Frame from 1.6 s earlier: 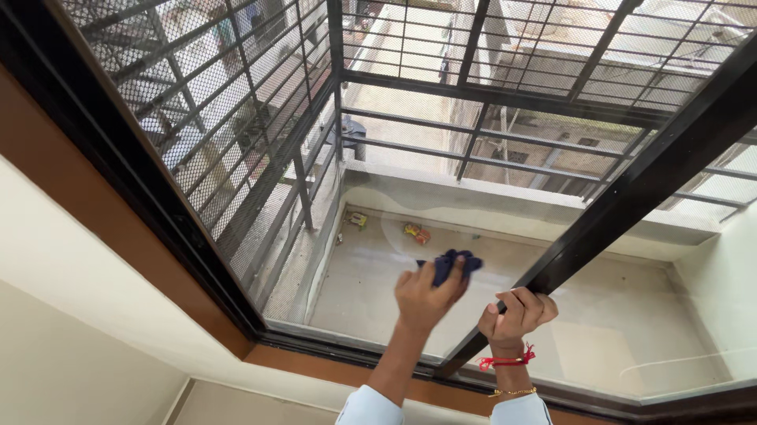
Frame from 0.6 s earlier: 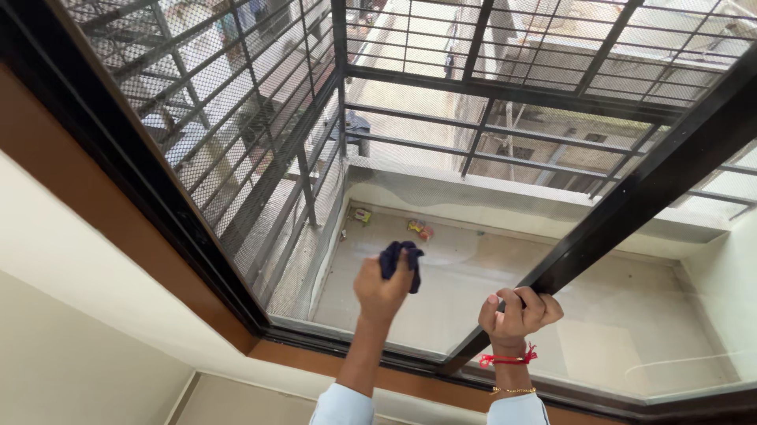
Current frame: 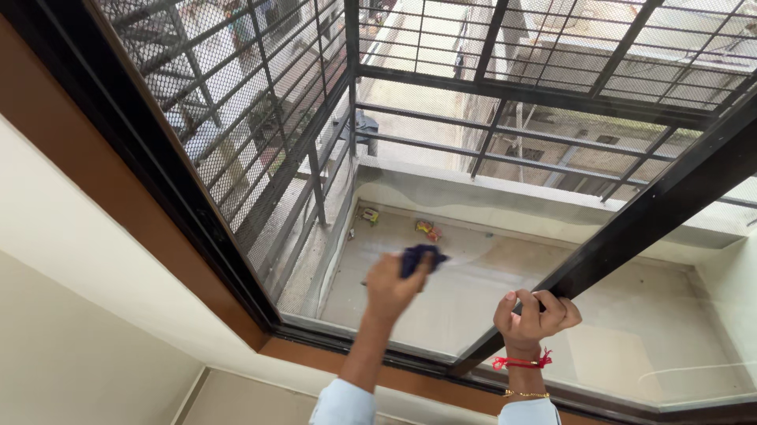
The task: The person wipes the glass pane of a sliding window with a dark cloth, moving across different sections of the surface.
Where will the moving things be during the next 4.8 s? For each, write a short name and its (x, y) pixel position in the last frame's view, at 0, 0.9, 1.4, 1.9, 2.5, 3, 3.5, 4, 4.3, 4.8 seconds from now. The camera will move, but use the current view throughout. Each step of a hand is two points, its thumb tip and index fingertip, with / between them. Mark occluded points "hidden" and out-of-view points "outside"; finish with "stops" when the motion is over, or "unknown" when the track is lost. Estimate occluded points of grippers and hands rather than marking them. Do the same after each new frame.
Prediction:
dark navy cloth: (420, 260) (360, 255) (392, 261) (337, 248) (324, 243) (349, 248) (330, 243) (279, 243) (320, 242) (305, 242)
left hand: (425, 266)/(429, 258) (371, 257)/(369, 241) (391, 265)/(396, 258) (350, 250)/(340, 238) (331, 241)/(325, 237) (352, 243)/(341, 241) (340, 242)/(331, 229) (293, 241)/(283, 230) (329, 243)/(322, 233) (315, 244)/(306, 232)
right hand: (514, 292)/(517, 297) (486, 296)/(496, 295) (417, 277)/(427, 270) (424, 272)/(430, 274) (422, 273)/(429, 274) (422, 272)/(428, 272) (395, 276)/(406, 266) stops

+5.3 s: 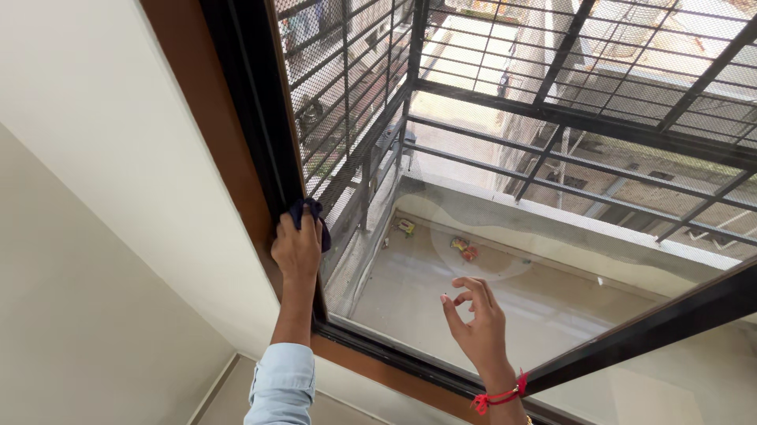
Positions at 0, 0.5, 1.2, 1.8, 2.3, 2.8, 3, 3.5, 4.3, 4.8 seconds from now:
dark navy cloth: (307, 220) (315, 221) (353, 233) (426, 250) (442, 241) (451, 247) (439, 250) (496, 265) (494, 253) (533, 269)
left hand: (316, 218)/(305, 207) (324, 218)/(312, 213) (362, 230)/(350, 221) (431, 254)/(427, 242) (451, 249)/(438, 237) (445, 262)/(435, 223) (423, 273)/(409, 225) (309, 205)/(309, 190) (314, 213)/(304, 197) (313, 213)/(305, 201)
right hand: (442, 299)/(456, 282) (439, 295)/(451, 282) (456, 297)/(470, 281) (469, 302)/(483, 289) (456, 312)/(482, 271) (436, 275)/(457, 246) (434, 270)/(442, 244) (478, 275)/(498, 254) (474, 257)/(489, 241) (508, 274)/(524, 253)

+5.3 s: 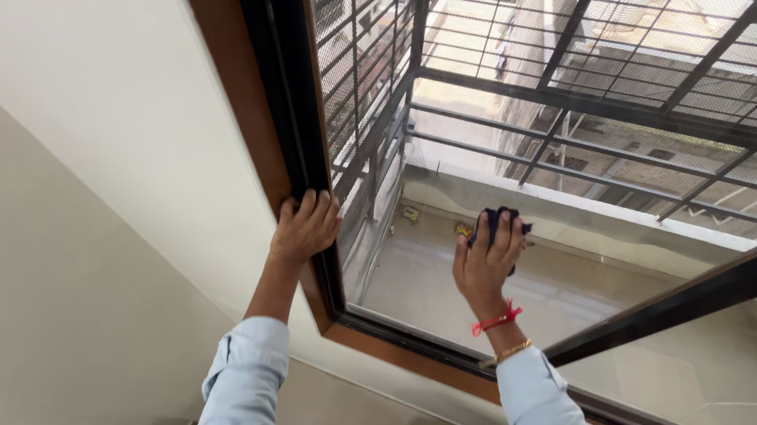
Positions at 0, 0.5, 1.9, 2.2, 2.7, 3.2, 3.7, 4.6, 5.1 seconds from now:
dark navy cloth: (498, 231) (480, 220) (446, 199) (422, 199) (444, 192) (391, 189) (371, 198) (386, 186) (432, 189)
left hand: (337, 211)/(330, 196) (320, 175)/(315, 167) (323, 176)/(323, 158) (324, 176)/(322, 159) (323, 175)/(320, 160) (322, 175)/(315, 168) stops
right hand: (465, 237)/(485, 214) (451, 233)/(461, 207) (433, 217)/(431, 191) (406, 211)/(400, 183) (427, 212)/(429, 181) (373, 202)/(362, 176) (342, 208)/(334, 190) (373, 205)/(362, 180) (408, 199)/(410, 176)

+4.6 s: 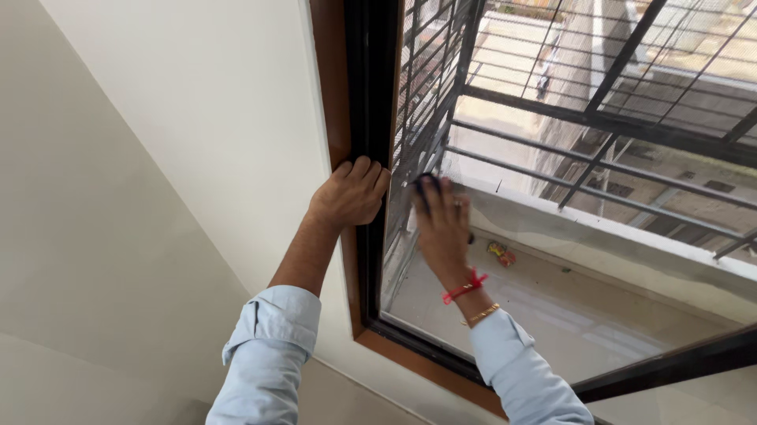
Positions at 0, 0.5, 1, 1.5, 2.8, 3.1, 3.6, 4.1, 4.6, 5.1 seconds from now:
dark navy cloth: (438, 198) (486, 205) (420, 190) (481, 200) (461, 200) (448, 200) (429, 209) (438, 208) (441, 202) (530, 232)
left hand: (377, 187)/(372, 181) (377, 185)/(373, 177) (376, 182)/(372, 177) (371, 183)/(370, 175) (364, 187)/(364, 182) (360, 188)/(363, 180) (383, 181)/(377, 174) (382, 183)/(378, 175) (376, 184)/(377, 171) (374, 180)/(373, 173)
right hand: (422, 216)/(414, 190) (460, 213)/(465, 190) (401, 201)/(396, 182) (464, 215)/(462, 187) (449, 214)/(446, 186) (435, 208)/(428, 185) (414, 218)/(407, 197) (431, 226)/(422, 205) (429, 213)/(419, 192) (512, 242)/(514, 222)

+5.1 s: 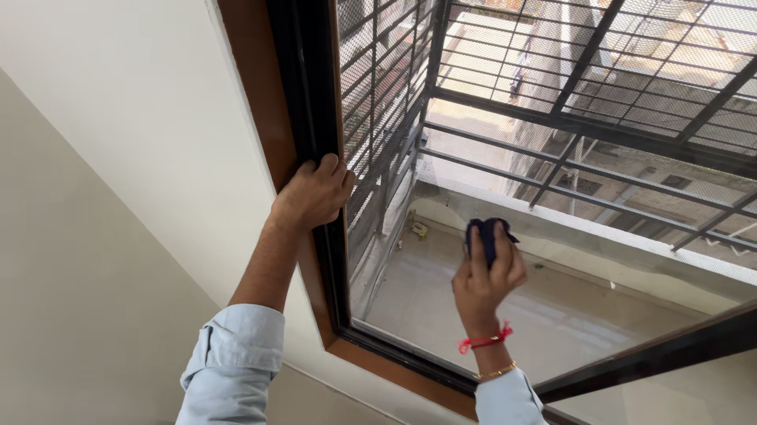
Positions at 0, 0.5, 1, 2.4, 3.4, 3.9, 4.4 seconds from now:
dark navy cloth: (488, 238) (473, 229) (542, 254) (573, 261) (558, 264) (539, 265) (555, 268)
left hand: (335, 189)/(334, 183) (333, 188)/(331, 178) (337, 189)/(331, 182) (477, 262)/(481, 234) (489, 267)/(503, 231) (550, 288)/(522, 250) (562, 277)/(552, 246)
right hand: (472, 249)/(473, 230) (467, 247)/(456, 224) (521, 259)/(525, 241) (546, 270)/(562, 245) (540, 271)/(535, 243) (529, 280)/(547, 259) (683, 336)/(682, 333)

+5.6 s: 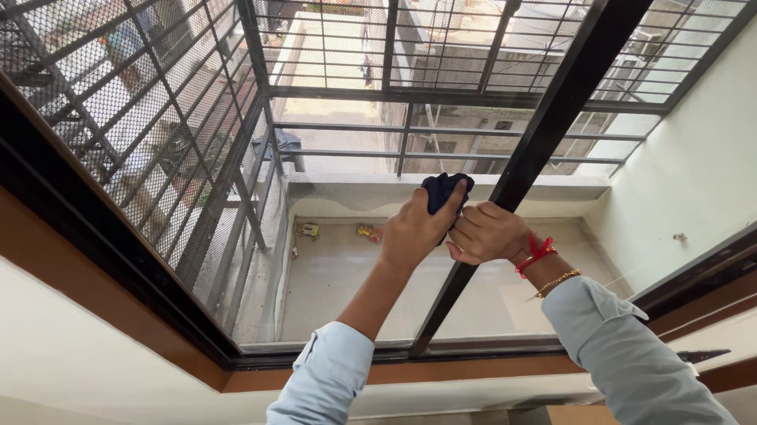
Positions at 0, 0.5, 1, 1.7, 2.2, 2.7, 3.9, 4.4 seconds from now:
dark navy cloth: (446, 198) (440, 207) (449, 211) (428, 215) (450, 210) (418, 210) (330, 220) (369, 211)
left hand: (446, 206)/(463, 182) (444, 204)/(456, 186) (452, 210)/(463, 190) (437, 215)/(436, 192) (449, 213)/(456, 191) (438, 216)/(420, 190) (335, 225)/(331, 198) (372, 220)/(374, 197)
right hand: (448, 236)/(468, 233) (450, 256)/(465, 250) (455, 270)/(477, 260) (453, 272)/(462, 254) (449, 268)/(461, 252) (448, 263)/(461, 247) (448, 256)/(465, 240) (448, 247)/(466, 239)

